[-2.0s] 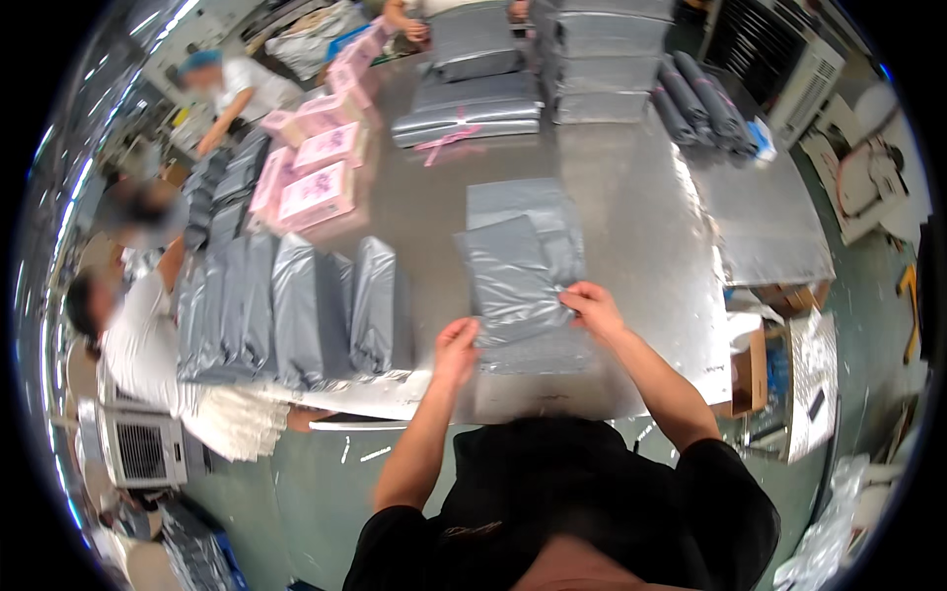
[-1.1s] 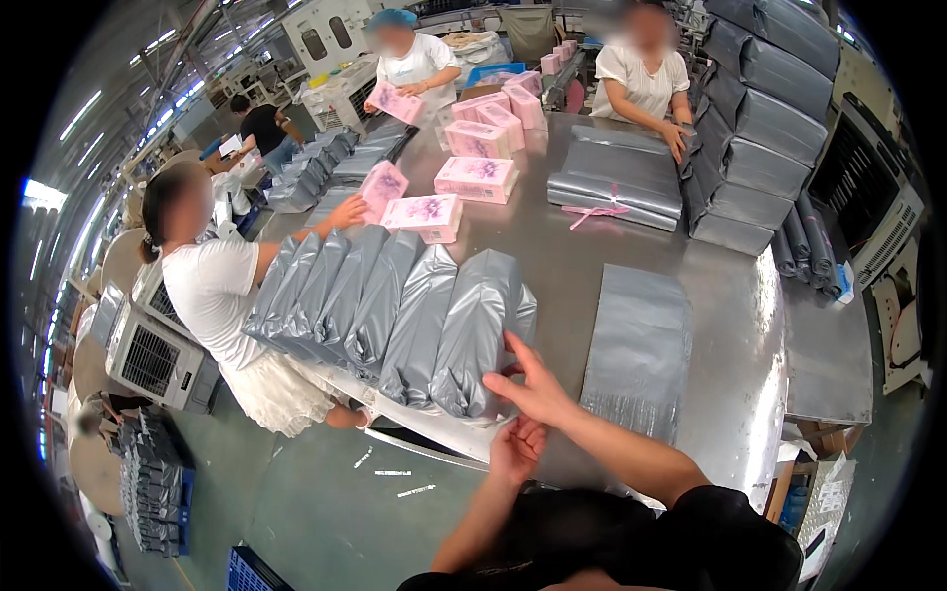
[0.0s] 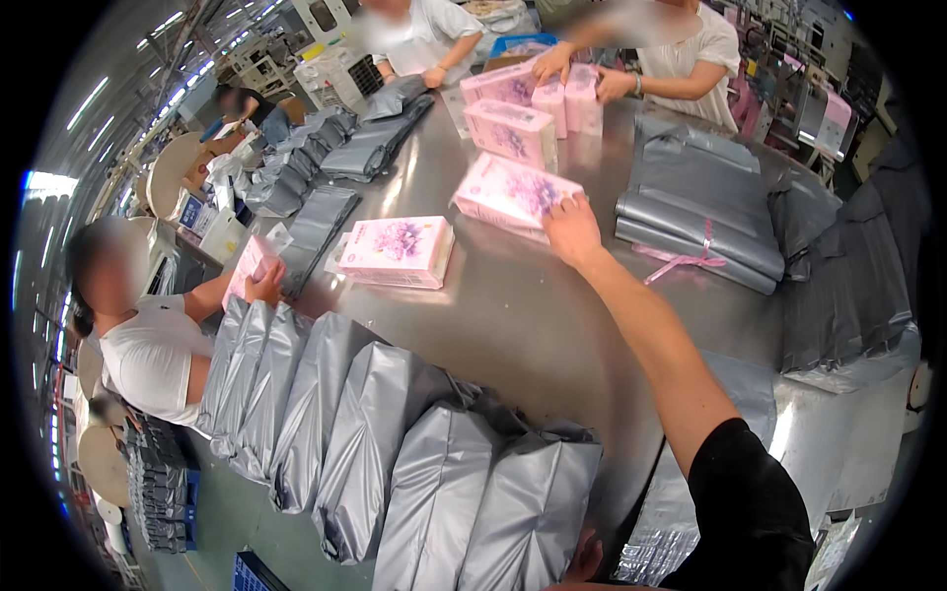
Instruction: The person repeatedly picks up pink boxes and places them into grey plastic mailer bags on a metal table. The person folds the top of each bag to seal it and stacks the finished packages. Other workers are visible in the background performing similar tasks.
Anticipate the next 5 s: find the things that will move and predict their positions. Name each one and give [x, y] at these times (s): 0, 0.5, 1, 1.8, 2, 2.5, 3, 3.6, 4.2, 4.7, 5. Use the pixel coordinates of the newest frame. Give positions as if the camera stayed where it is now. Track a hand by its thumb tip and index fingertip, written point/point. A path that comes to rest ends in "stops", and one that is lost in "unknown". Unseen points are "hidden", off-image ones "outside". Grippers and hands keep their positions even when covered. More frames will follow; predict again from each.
grey plastic mailer bag: [673, 495] [673, 495] [673, 495] [732, 438] [737, 449] [720, 459] [705, 500] [701, 495] [713, 513] stops
pink floral box: [515, 197] [716, 514] outside outside outside outside hidden hidden hidden hidden hidden
left hand: [599, 533]/[597, 524] [610, 528]/[608, 511] outside/[687, 559] [653, 464]/[652, 460] [659, 482]/[659, 477] [631, 513]/[628, 504] [624, 555]/[617, 553] [618, 565]/[620, 554] [615, 584]/[643, 579] [627, 569]/[632, 562] [645, 528]/[645, 526]
right hand: [555, 225]/[553, 220] [772, 496]/[762, 501] outside/[736, 572] [733, 506]/[739, 494] [727, 503]/[734, 494] [709, 530]/[715, 524] outside [632, 572]/[634, 560] outside/[739, 590] [721, 570]/[718, 563] [745, 516]/[738, 519]

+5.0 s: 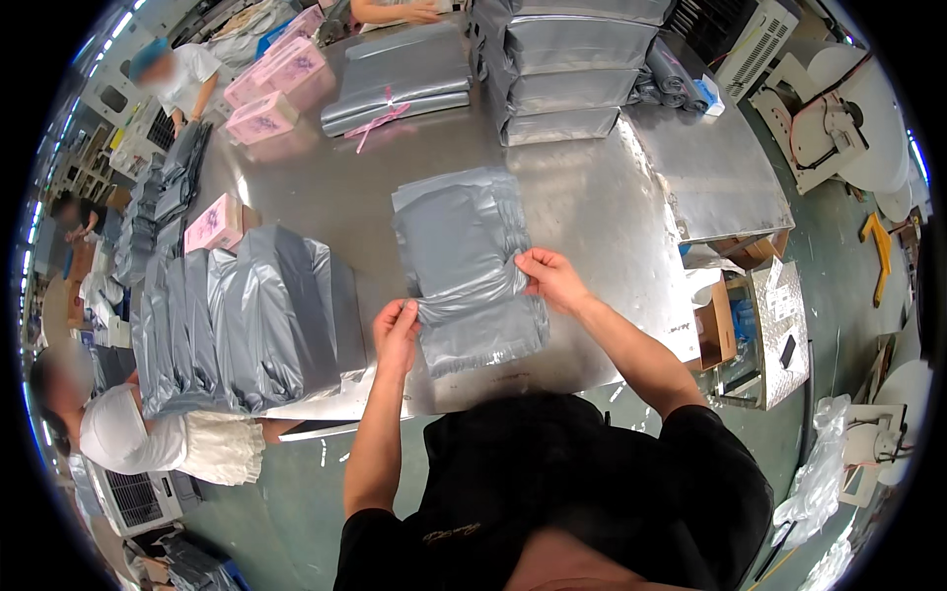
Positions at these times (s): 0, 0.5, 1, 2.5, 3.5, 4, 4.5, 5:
grey plastic mailer bag: [462, 259] [457, 257] [377, 280] [365, 287] stops
grey plastic mailer bag: hidden hidden [473, 259] [473, 259] [455, 266] [476, 258] [454, 247] [473, 238]
pink floral box: [262, 118] [262, 118] [262, 118] [267, 115] [527, 265] [589, 360] [548, 341] [496, 369]
left hand: [414, 301]/[418, 301] [434, 304]/[443, 303] [408, 372]/[419, 360] [396, 344]/[389, 345] [454, 348]/[443, 329] [468, 270]/[455, 240] [451, 335]/[444, 305] [440, 312]/[440, 306]
right hand: [520, 259]/[517, 264] [506, 253]/[486, 265] [403, 332]/[411, 285] [305, 109]/[300, 102] [596, 334]/[607, 331] [625, 407]/[640, 392] [585, 402]/[590, 356] [531, 420]/[534, 371]

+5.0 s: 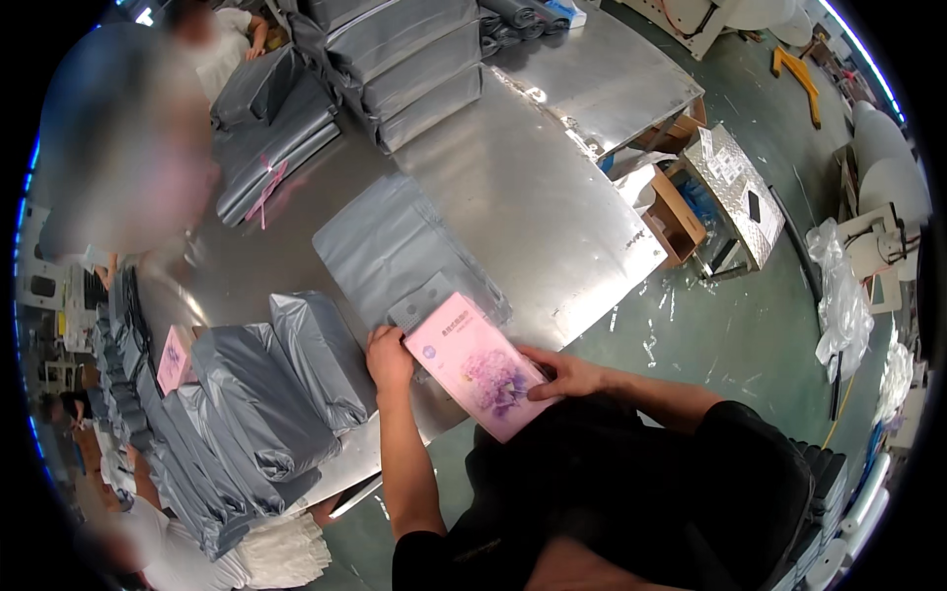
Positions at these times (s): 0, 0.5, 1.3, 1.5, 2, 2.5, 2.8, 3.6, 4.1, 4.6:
grey plastic mailer bag: [402, 254] [391, 246] [440, 321] [432, 297] [409, 277] [409, 277] [410, 284] [388, 274] [401, 273] [392, 324]
left hand: [403, 339]/[401, 333] [392, 330]/[389, 326] [450, 398]/[444, 395] [437, 386]/[431, 386] [437, 367]/[434, 368] [434, 385]/[431, 369] [408, 388]/[408, 369] [370, 358]/[371, 352] [392, 326]/[400, 323] [415, 413]/[408, 356]
right hand: [533, 398]/[514, 351] [464, 294]/[459, 280] [512, 344]/[502, 338] [508, 338]/[503, 330] [451, 348]/[448, 341] [459, 382]/[459, 375] [678, 341]/[671, 339] [459, 257]/[458, 263] [454, 263]/[446, 263] [445, 297]/[433, 315]

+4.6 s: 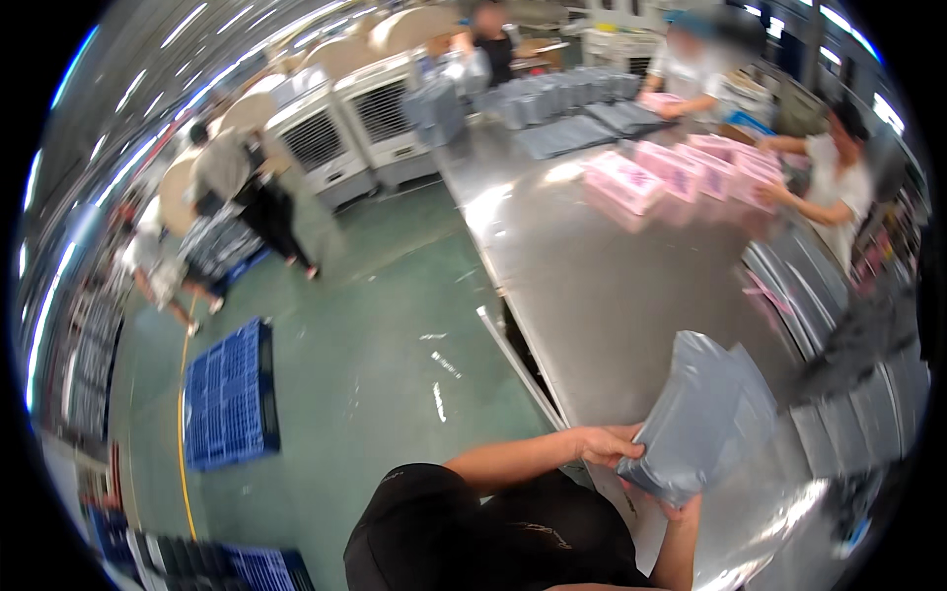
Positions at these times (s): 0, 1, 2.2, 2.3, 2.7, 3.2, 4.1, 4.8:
grey plastic mailer bag: [684, 421] [616, 266] [599, 259] stops
grey plastic mailer bag: hidden [718, 420] [718, 420] [718, 420] [718, 420] [724, 419] [733, 418] [678, 455]
pink floral box: [621, 183] [621, 183] [710, 211] [739, 318] [679, 512] [633, 479] [646, 481] hidden
left hand: [639, 447]/[665, 436] [576, 304]/[596, 255] [680, 200]/[688, 197] [699, 295]/[708, 296] [622, 510]/[627, 517] [656, 415]/[668, 416] [674, 423]/[675, 421] [610, 458]/[611, 455]
right hand: [692, 464]/[674, 452] [677, 417]/[688, 412] [734, 470]/[747, 469] [759, 460]/[757, 448] [666, 538]/[686, 529] [620, 513]/[655, 501] [704, 478]/[711, 474] [655, 509]/[661, 506]

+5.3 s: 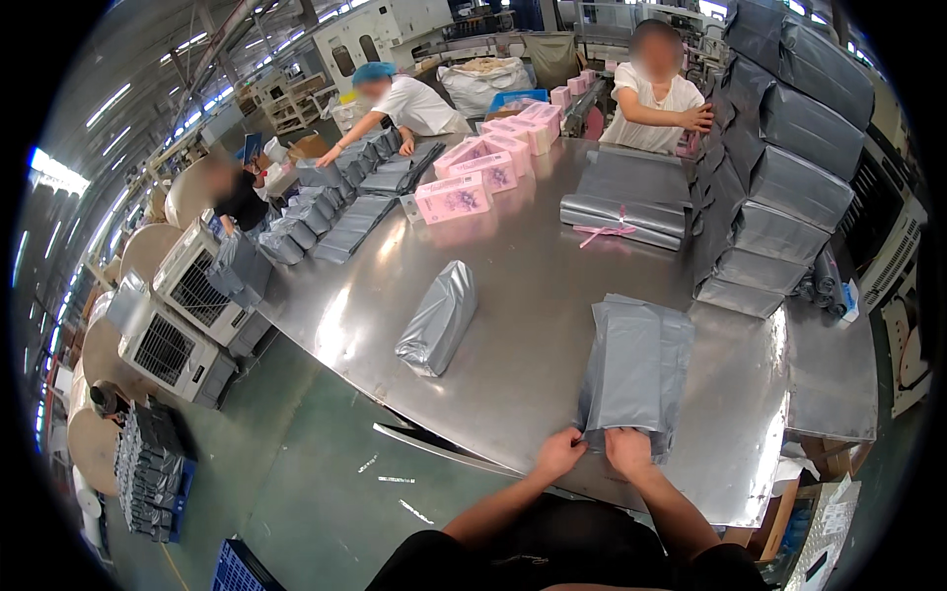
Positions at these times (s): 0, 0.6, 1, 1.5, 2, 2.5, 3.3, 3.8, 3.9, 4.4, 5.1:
grey plastic mailer bag: [438, 318] [438, 318] [438, 318] [438, 318] [438, 318] [438, 318] [438, 318] [428, 310] [423, 314] [414, 322] [414, 322]
grey plastic mailer bag: [629, 377] [630, 380] [640, 384] [635, 370] [636, 373] [624, 399] [493, 342] [465, 333] [461, 336] [444, 342] [444, 342]
pink floral box: [453, 198] [453, 198] [453, 198] [453, 198] [453, 198] [453, 198] [453, 198] [453, 198] [453, 198] [445, 196] [500, 248]
left hand: [584, 441]/[577, 442] [574, 437]/[573, 438] [569, 441]/[588, 433] [574, 418]/[576, 417] [602, 404]/[600, 408] [590, 437]/[592, 443] [513, 434]/[531, 436] [421, 331]/[405, 303] [420, 342]/[413, 305] [475, 196]/[468, 182] [472, 233]/[468, 234]
right hand: [603, 443]/[606, 436] [624, 506]/[625, 503] [689, 490]/[684, 472] [666, 425]/[665, 424] [665, 410]/[660, 399] [660, 439]/[639, 423] [504, 390]/[522, 369] [470, 363]/[478, 361] [465, 367]/[469, 366] [505, 360]/[506, 342] [546, 316]/[532, 311]

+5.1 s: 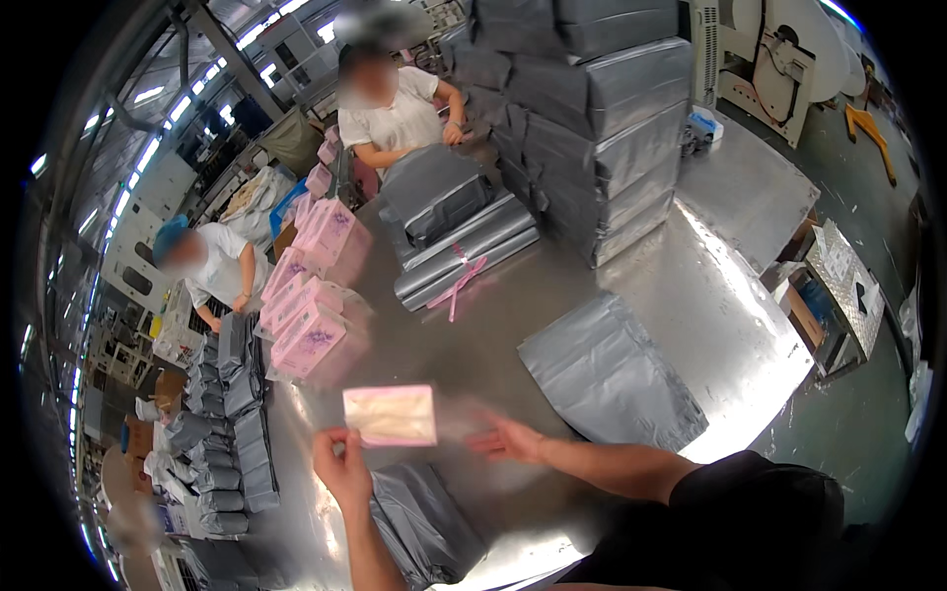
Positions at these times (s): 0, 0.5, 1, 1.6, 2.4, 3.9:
grey plastic mailer bag: [611, 377] [611, 377] [589, 375] [601, 375] [600, 367] [599, 368]
pink floral box: [391, 415] [704, 421] [701, 433] [670, 477] stops
left hand: [355, 438]/[352, 442] [697, 504]/[702, 498] [617, 453]/[615, 436] [603, 458]/[601, 449] [600, 452]/[596, 446] [596, 452]/[579, 441]
right hand: [491, 428]/[472, 428] [734, 420]/[704, 402] [730, 444]/[712, 405] [700, 493]/[689, 448] [672, 423]/[661, 419] [663, 410]/[658, 403]

